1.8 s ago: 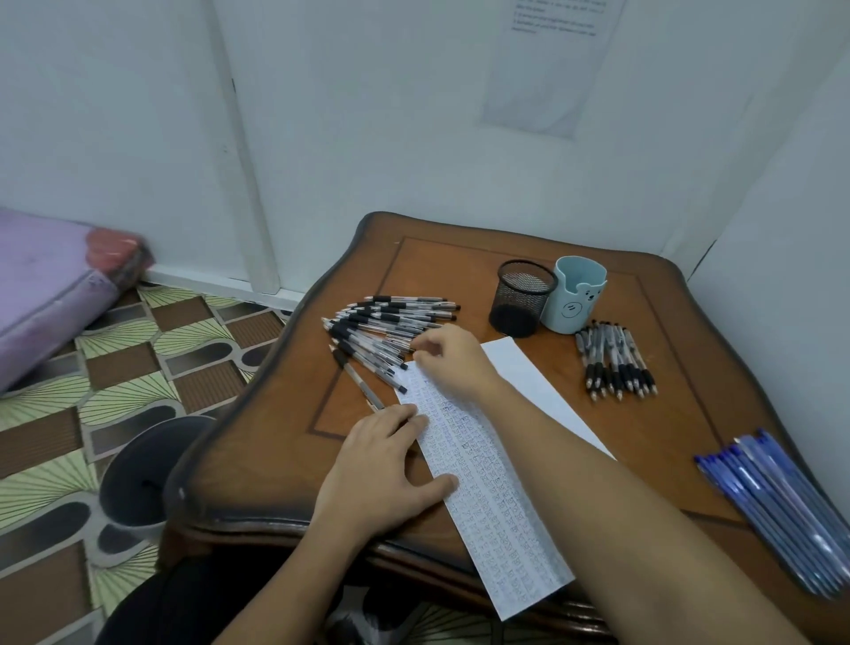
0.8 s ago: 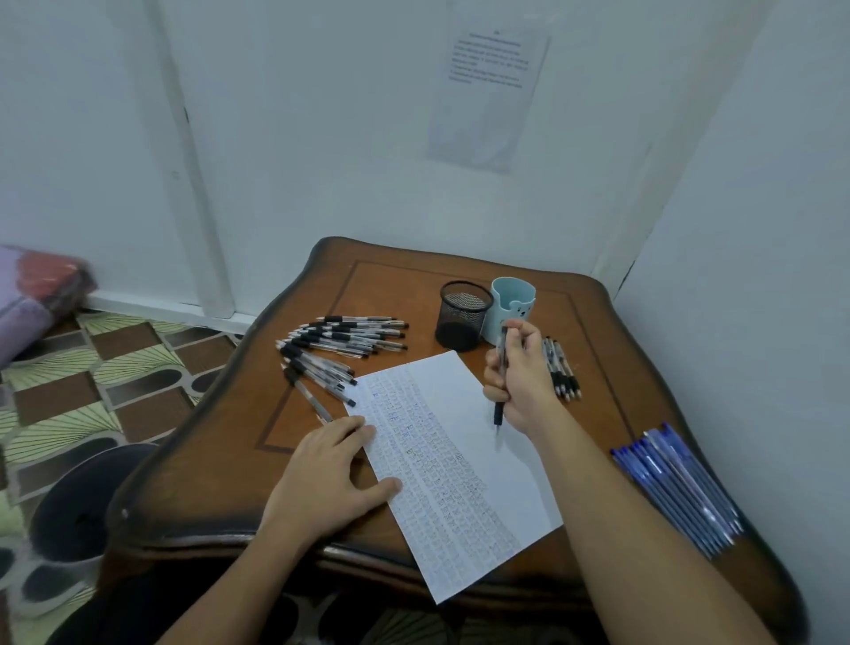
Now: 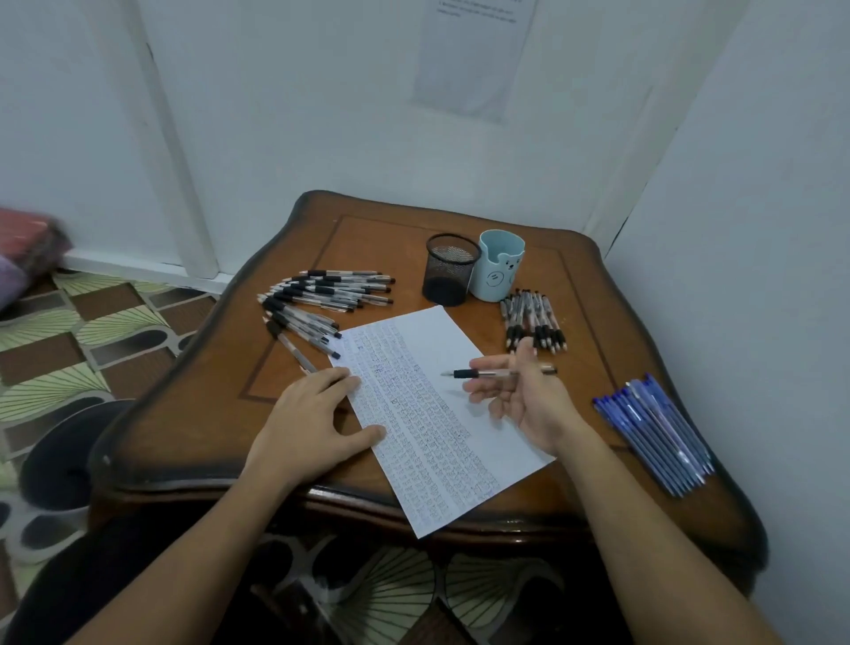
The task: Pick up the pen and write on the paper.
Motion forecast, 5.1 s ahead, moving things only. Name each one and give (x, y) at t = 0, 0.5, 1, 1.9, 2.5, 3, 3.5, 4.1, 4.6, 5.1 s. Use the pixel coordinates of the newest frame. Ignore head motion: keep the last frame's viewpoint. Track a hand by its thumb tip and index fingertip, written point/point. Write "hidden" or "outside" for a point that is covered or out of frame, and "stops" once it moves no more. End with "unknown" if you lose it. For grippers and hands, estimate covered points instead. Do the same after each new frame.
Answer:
clear pen with black grip: (499, 372) (526, 404) (523, 403) (519, 404) (524, 403) (521, 405) (523, 403) (541, 394) (519, 391) (513, 342)
right hand: (516, 339)/(472, 371) (474, 412)/(499, 420) (480, 415)/(507, 422) (476, 416)/(508, 423) (483, 414)/(510, 419) (481, 414)/(508, 420) (484, 415)/(511, 419) (495, 395)/(520, 407) (514, 351)/(494, 365) (515, 321)/(504, 334)

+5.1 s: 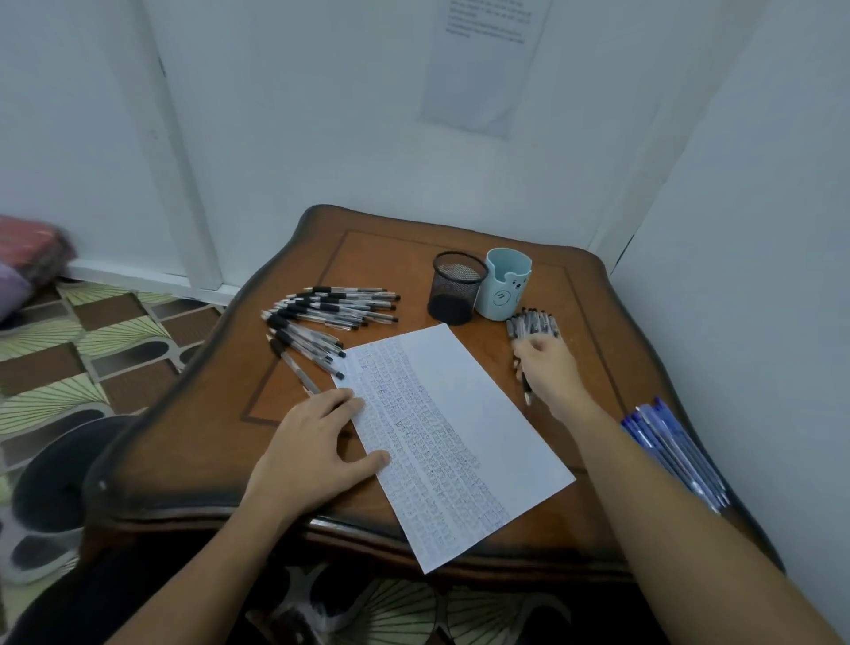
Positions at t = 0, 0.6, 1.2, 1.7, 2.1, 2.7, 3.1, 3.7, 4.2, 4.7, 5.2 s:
clear pen with black grip: (521, 363) (541, 336) hidden hidden hidden hidden hidden hidden hidden hidden hidden
clear pen with black grip: hidden hidden (315, 335) (382, 324) (510, 370) (534, 393) (537, 437) stops
right hand: (523, 342)/(512, 355) (529, 335)/(537, 326) (341, 348)/(342, 348) (419, 312)/(419, 317) (537, 332)/(527, 328) (565, 358)/(512, 383) (492, 421)/(495, 436) (484, 445)/(516, 459) (488, 444)/(522, 452) (490, 441)/(517, 456) (488, 443)/(525, 452)

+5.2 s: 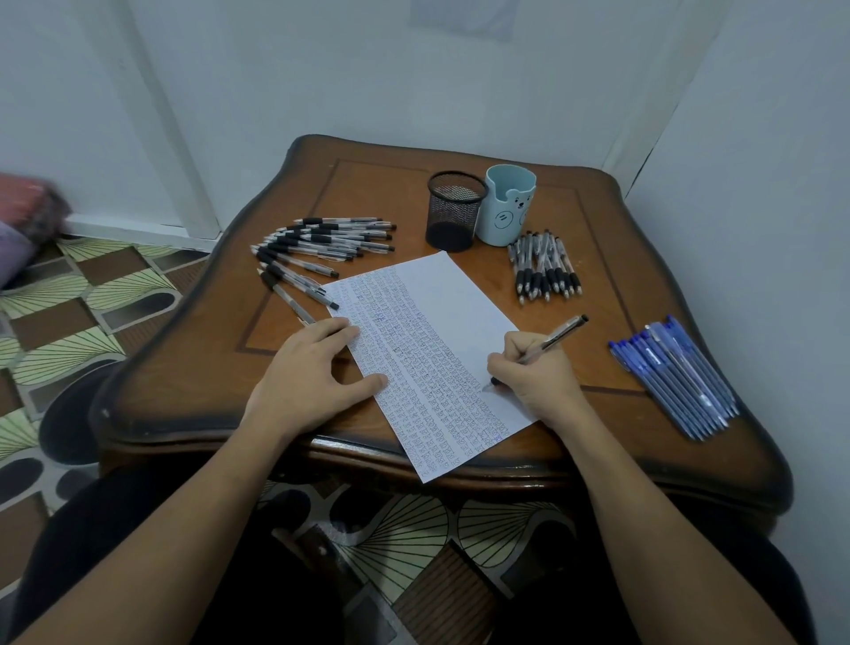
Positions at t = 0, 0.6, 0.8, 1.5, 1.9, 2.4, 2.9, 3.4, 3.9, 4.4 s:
clear pen with black grip: (535, 352) (534, 354) (538, 352) (534, 352) (541, 343) (526, 328) (536, 345) (532, 353) (550, 345) (528, 342)
right hand: (488, 364)/(525, 369) (489, 365)/(523, 372) (493, 362)/(524, 369) (490, 361)/(524, 370) (540, 300)/(516, 334) (520, 296)/(507, 312) (514, 316)/(495, 344) (486, 359)/(512, 374) (502, 344)/(523, 360) (530, 301)/(497, 322)

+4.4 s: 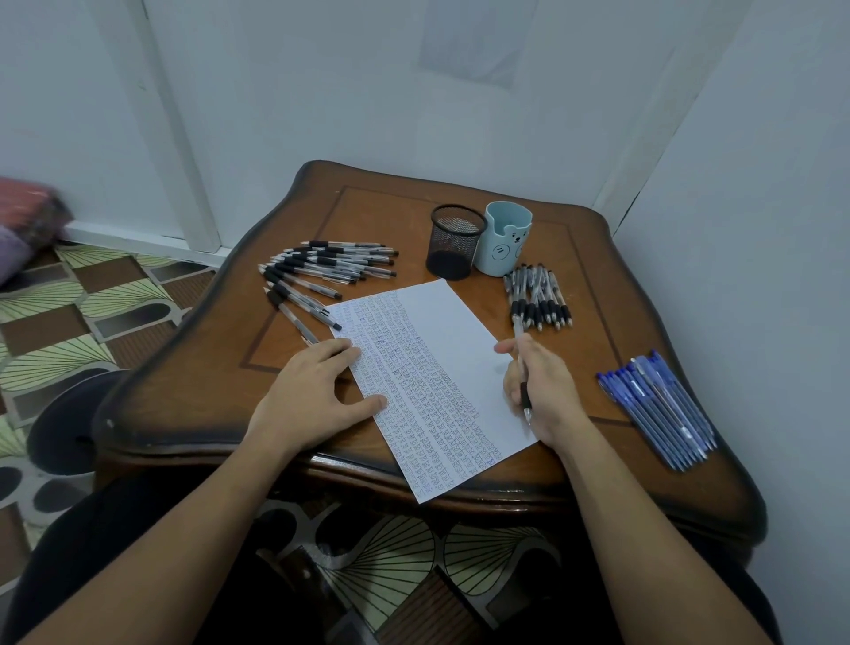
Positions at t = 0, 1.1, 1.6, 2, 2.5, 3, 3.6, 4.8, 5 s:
clear pen with black grip: (522, 370) (536, 289) hidden hidden hidden hidden hidden hidden hidden
clear pen with black grip: hidden (360, 263) (360, 263) (357, 263) (479, 296) (519, 343) (529, 373) stops
right hand: (525, 331)/(493, 350) (520, 285)/(529, 290) (403, 286)/(397, 267) (383, 270)/(380, 268) (478, 246)/(465, 240) (538, 317)/(493, 340) (479, 380)/(508, 393) (487, 380)/(517, 391) (483, 384)/(516, 392)

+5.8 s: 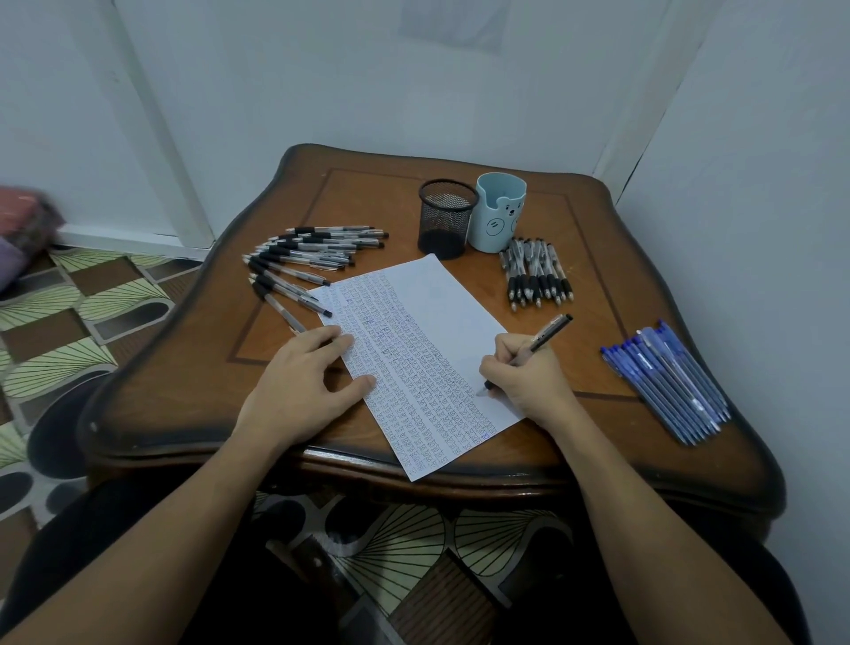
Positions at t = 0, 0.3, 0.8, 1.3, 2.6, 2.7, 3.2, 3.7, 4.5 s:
clear pen with black grip: (526, 352) (527, 351) (522, 353) (530, 342) (527, 262) (528, 263) hidden hidden hidden
clear pen with black grip: (296, 273) (296, 273) (296, 273) (296, 273) (296, 273) (296, 273) (296, 272) (364, 253) (520, 297)
right hand: (483, 367)/(515, 371) (486, 364)/(517, 371) (484, 363)/(513, 373) (532, 302)/(502, 320) (515, 251)/(533, 241) (518, 256)/(533, 242) (335, 274)/(328, 268) (377, 233)/(377, 231) (538, 254)/(489, 286)

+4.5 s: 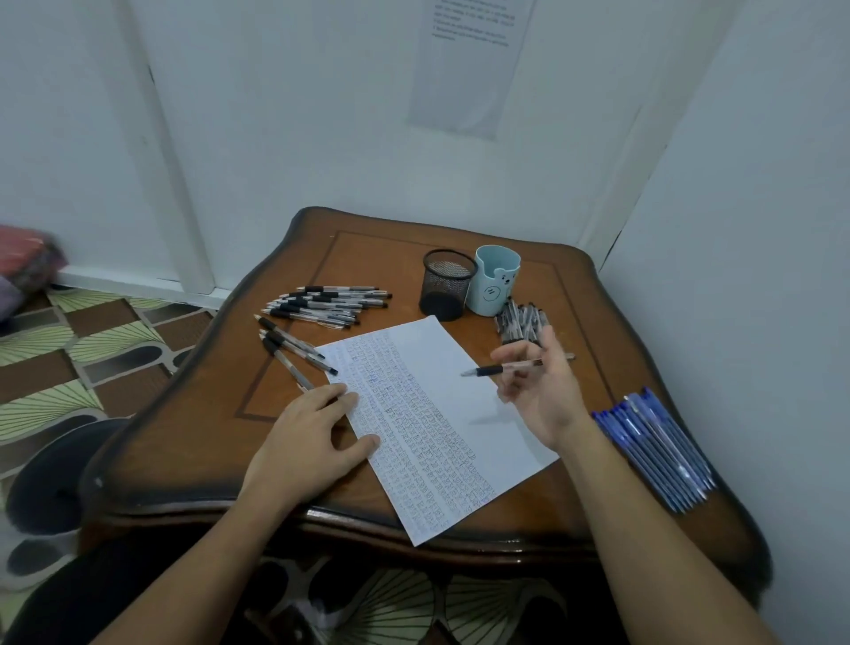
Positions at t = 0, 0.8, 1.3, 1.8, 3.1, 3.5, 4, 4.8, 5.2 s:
clear pen with black grip: (518, 366) (528, 422) (524, 427) (522, 426) (531, 422) (529, 422) (553, 412) (517, 372) (528, 329)
right hand: (534, 328)/(491, 355) (469, 424)/(495, 438) (477, 435)/(511, 447) (478, 433)/(510, 444) (489, 431)/(514, 441) (488, 428)/(516, 440) (513, 392)/(517, 419) (511, 351)/(497, 356) (520, 316)/(524, 310)

